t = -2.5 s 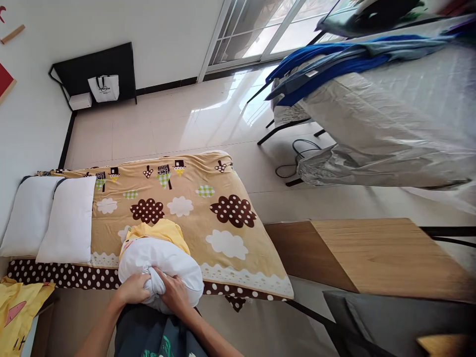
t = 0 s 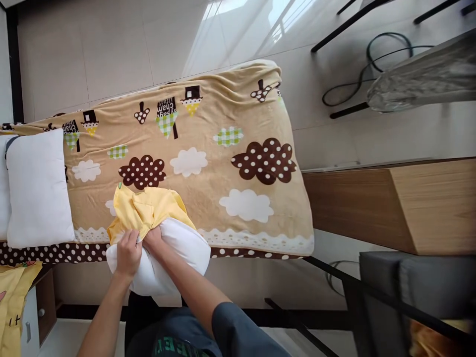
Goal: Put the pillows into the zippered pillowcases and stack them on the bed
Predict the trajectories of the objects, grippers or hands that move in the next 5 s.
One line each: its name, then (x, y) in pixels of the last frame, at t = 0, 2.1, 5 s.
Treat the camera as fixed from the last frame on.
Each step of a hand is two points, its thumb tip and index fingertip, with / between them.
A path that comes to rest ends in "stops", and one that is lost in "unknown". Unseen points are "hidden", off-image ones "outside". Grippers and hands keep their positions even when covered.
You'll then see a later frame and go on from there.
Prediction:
white pillow: (165, 256) (160, 214) (157, 206)
yellow zippered pillowcase: (147, 210) (147, 186) (151, 184)

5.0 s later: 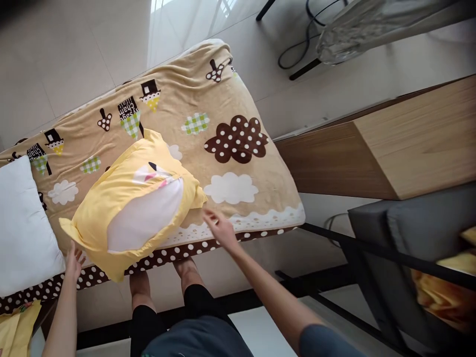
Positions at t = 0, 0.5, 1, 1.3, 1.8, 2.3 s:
white pillow: (141, 215) (135, 217) (146, 222) (148, 231) (141, 233) (137, 237)
yellow zippered pillowcase: (130, 193) (123, 195) (138, 201) (138, 208) (136, 207) (136, 218)
left hand: (69, 238)/(71, 239) (31, 243)/(39, 241) (92, 231)/(92, 229) (143, 253)/(142, 246) (130, 264)/(135, 270) (119, 244)/(112, 252)
right hand: (202, 215)/(200, 211) (204, 187)/(202, 192) (203, 239)/(199, 232) (186, 245)/(183, 238) (181, 239)/(178, 244) (179, 232)/(186, 238)

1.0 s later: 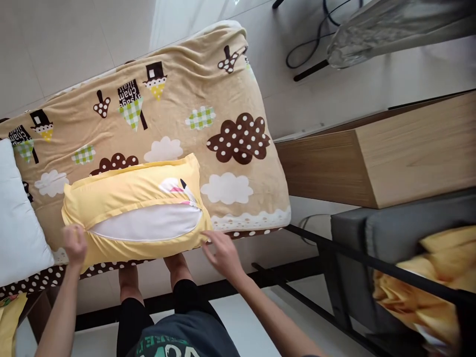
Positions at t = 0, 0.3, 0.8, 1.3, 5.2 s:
white pillow: (141, 220) (143, 228) (136, 232) (132, 236) hidden
yellow zippered pillowcase: (134, 198) (134, 204) (132, 205) (131, 216) (134, 207)
left hand: (84, 229)/(83, 226) (137, 252)/(136, 244) (123, 264)/(128, 269) (112, 242)/(105, 250) unknown
right hand: (199, 240)/(195, 232) (180, 245)/(177, 237) (178, 240)/(174, 245) (175, 232)/(181, 238) (184, 169)/(190, 173)

